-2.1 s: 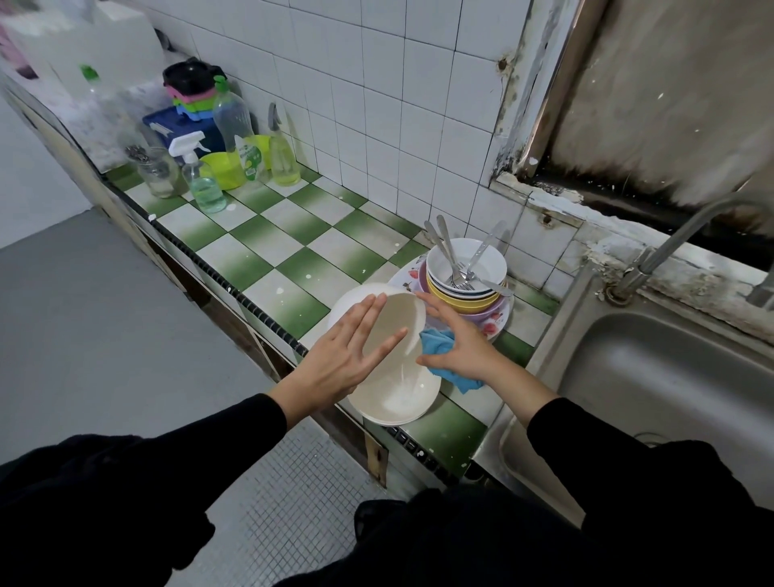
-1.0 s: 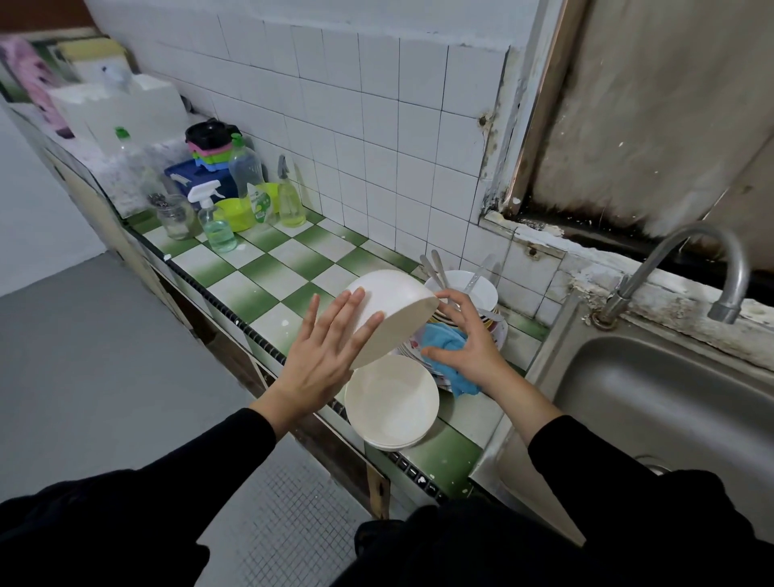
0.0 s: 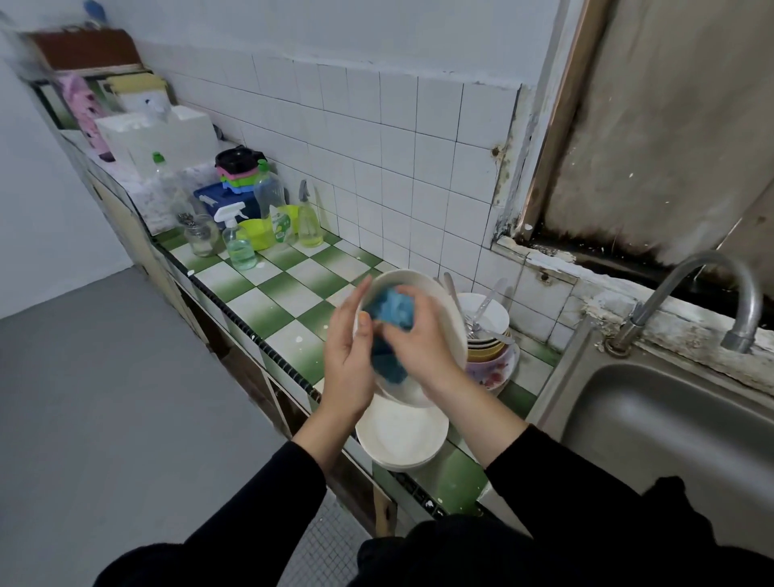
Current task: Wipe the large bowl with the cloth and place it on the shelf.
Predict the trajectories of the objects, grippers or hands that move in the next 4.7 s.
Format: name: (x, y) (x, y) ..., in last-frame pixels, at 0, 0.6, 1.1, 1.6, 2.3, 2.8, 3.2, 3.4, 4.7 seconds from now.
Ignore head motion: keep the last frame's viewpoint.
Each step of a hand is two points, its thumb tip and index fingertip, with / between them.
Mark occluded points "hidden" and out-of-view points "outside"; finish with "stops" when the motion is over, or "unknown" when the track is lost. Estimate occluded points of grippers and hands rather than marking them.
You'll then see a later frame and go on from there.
large white bowl: (411, 335) (346, 335) (331, 353) (326, 363) (301, 374) (314, 360) (307, 364) (319, 365) (340, 352)
blue cloth: (391, 327) (337, 382) (333, 392) (330, 367) (304, 407) (326, 364) (316, 393) (289, 387) (296, 354)
left hand: (365, 310)/(370, 279) (291, 301)/(306, 274) (259, 322)/(275, 301) (260, 323)/(274, 304) (220, 336)/(237, 317) (236, 323)/(249, 298) (232, 321)/(247, 302) (250, 321)/(266, 301) (277, 311)/(291, 291)
right hand: (368, 323)/(385, 292) (346, 395)/(313, 377) (353, 374)/(309, 371) (337, 369)/(298, 332) (292, 390)/(278, 391) (324, 358)/(293, 341) (310, 401)/(297, 396) (271, 393)/(254, 373) (293, 331)/(291, 295)

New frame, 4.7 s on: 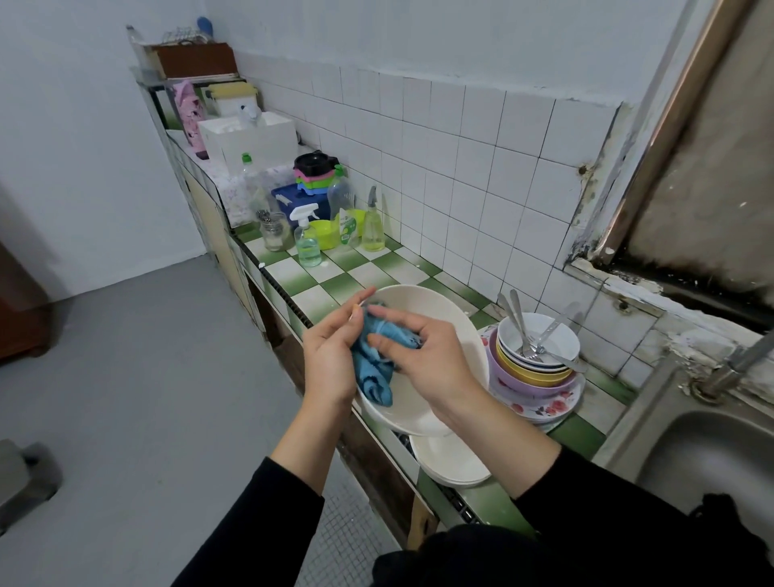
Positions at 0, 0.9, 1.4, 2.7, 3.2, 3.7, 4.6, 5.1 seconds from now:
large white bowl: (420, 358) (411, 366) (410, 395) (418, 351) (418, 317) (406, 294) (406, 337) (476, 292)
blue cloth: (377, 355) (372, 369) (438, 359) (434, 320) (458, 312) (483, 297) (429, 300) (506, 317)
left hand: (364, 311)/(380, 293) (355, 304)/(375, 295) (365, 310)/(367, 297) (400, 296)/(409, 283) (387, 292)/(387, 269) (347, 276)/(350, 252) (378, 297)/(380, 269) (438, 273)/(442, 246)
right hand: (376, 332)/(379, 298) (359, 371)/(348, 334) (445, 414)/(411, 380) (412, 306)/(421, 286) (451, 286)/(464, 262) (474, 276)/(486, 250) (417, 256)/(422, 239) (496, 296)/(525, 268)

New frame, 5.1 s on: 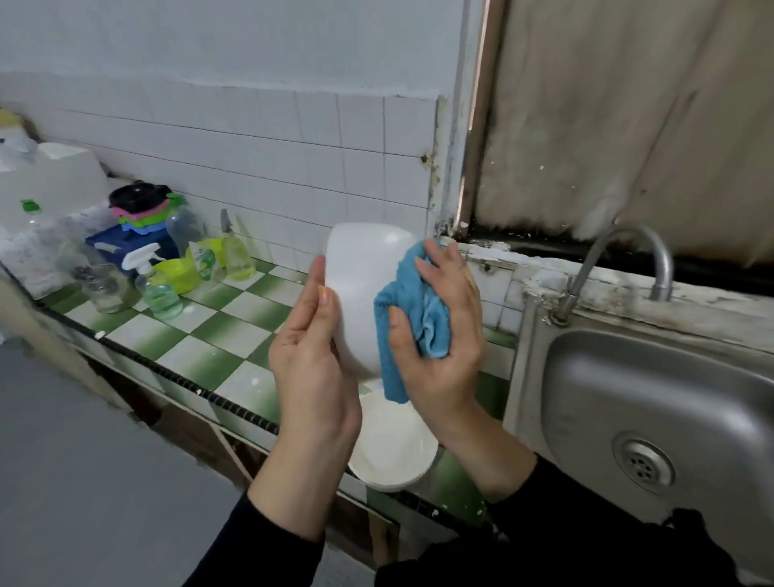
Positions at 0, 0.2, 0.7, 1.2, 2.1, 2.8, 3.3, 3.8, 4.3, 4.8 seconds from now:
large white bowl: (375, 298) (452, 277) (698, 323) outside outside outside outside outside outside outside
blue cloth: (411, 315) (493, 333) outside outside outside outside outside outside outside outside
left hand: (330, 290)/(326, 260) (385, 276)/(387, 249) (627, 309)/(657, 285) outside outside outside outside outside outside outside
right hand: (396, 297)/(414, 262) (479, 327)/(500, 294) outside/(750, 302) outside outside outside outside outside outside outside

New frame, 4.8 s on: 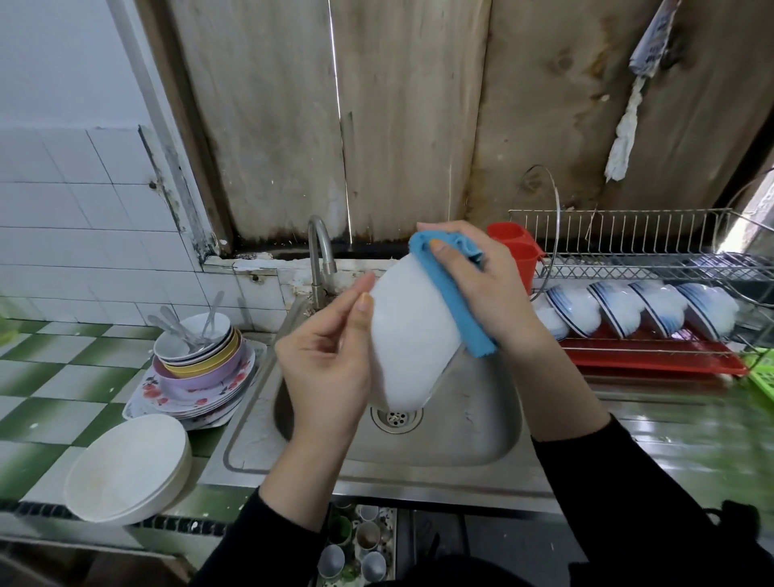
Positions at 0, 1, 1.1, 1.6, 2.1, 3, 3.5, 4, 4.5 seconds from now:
large white bowl: (411, 333) (398, 292) (400, 296) (395, 313) (388, 308) (351, 285) (359, 268) (523, 315) outside
blue cloth: (453, 284) (476, 320) (482, 316) (460, 283) (425, 320) (449, 353) (458, 373) (609, 463) outside
left hand: (365, 297)/(359, 273) (317, 291)/(325, 270) (315, 293)/(324, 273) (317, 270)/(338, 259) (308, 271)/(317, 260) (302, 278)/(312, 272) (331, 232)/(353, 223) (488, 404)/(503, 246) (735, 493)/(743, 322)
right hand: (428, 243)/(418, 234) (485, 297)/(490, 270) (489, 278)/(477, 265) (446, 254)/(434, 232) (404, 329)/(418, 285) (406, 377)/(436, 262) (419, 369)/(475, 265) (546, 430)/(629, 326) outside

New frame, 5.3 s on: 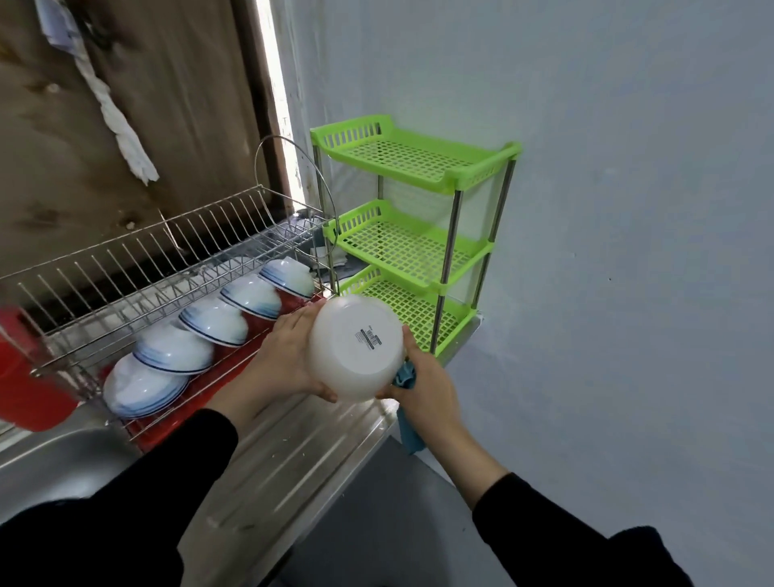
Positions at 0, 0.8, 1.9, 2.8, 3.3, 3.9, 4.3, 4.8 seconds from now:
large white bowl: (356, 346) (388, 300) (399, 300) (403, 303) (403, 303) hidden hidden hidden
blue cloth: (406, 402) (397, 365) (397, 360) (370, 420) (237, 554) outside hidden outside
left hand: (342, 397)/(325, 304) (373, 329)/(363, 276) (379, 326)/(368, 289) (303, 393)/(296, 359) (103, 586)/(83, 530) outside unknown
right hand: (369, 389)/(403, 319) (392, 330)/(432, 301) (391, 329)/(423, 303) (344, 398)/(354, 374) (200, 535)/(202, 502) outside unknown

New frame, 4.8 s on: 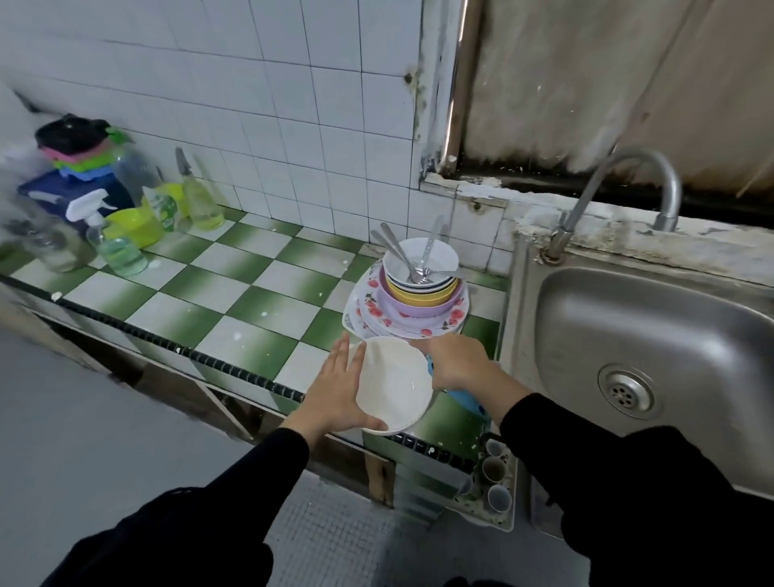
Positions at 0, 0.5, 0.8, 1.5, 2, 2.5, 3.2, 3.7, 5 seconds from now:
blue cloth: (457, 393) (450, 388) (449, 389) (447, 389) (443, 385) (457, 375) (448, 367) (442, 356) (404, 339)
large white bowl: (387, 384) (386, 383) (385, 383) (383, 372) (379, 358) (372, 348) (372, 328) (375, 298) (366, 307)
left hand: (387, 424)/(361, 337) (392, 434)/(371, 337) (398, 428)/(375, 338) (391, 421)/(374, 329) (386, 410)/(381, 331) (366, 393)/(389, 337) (336, 377)/(392, 320) (327, 315)/(382, 307) (333, 297)/(337, 255)
right hand: (431, 384)/(405, 337) (422, 408)/(400, 335) (413, 421)/(387, 335) (412, 414)/(382, 326) (406, 393)/(393, 304) (419, 374)/(400, 300) (410, 346)/(407, 288) (418, 332)/(422, 274) (395, 294)/(439, 256)

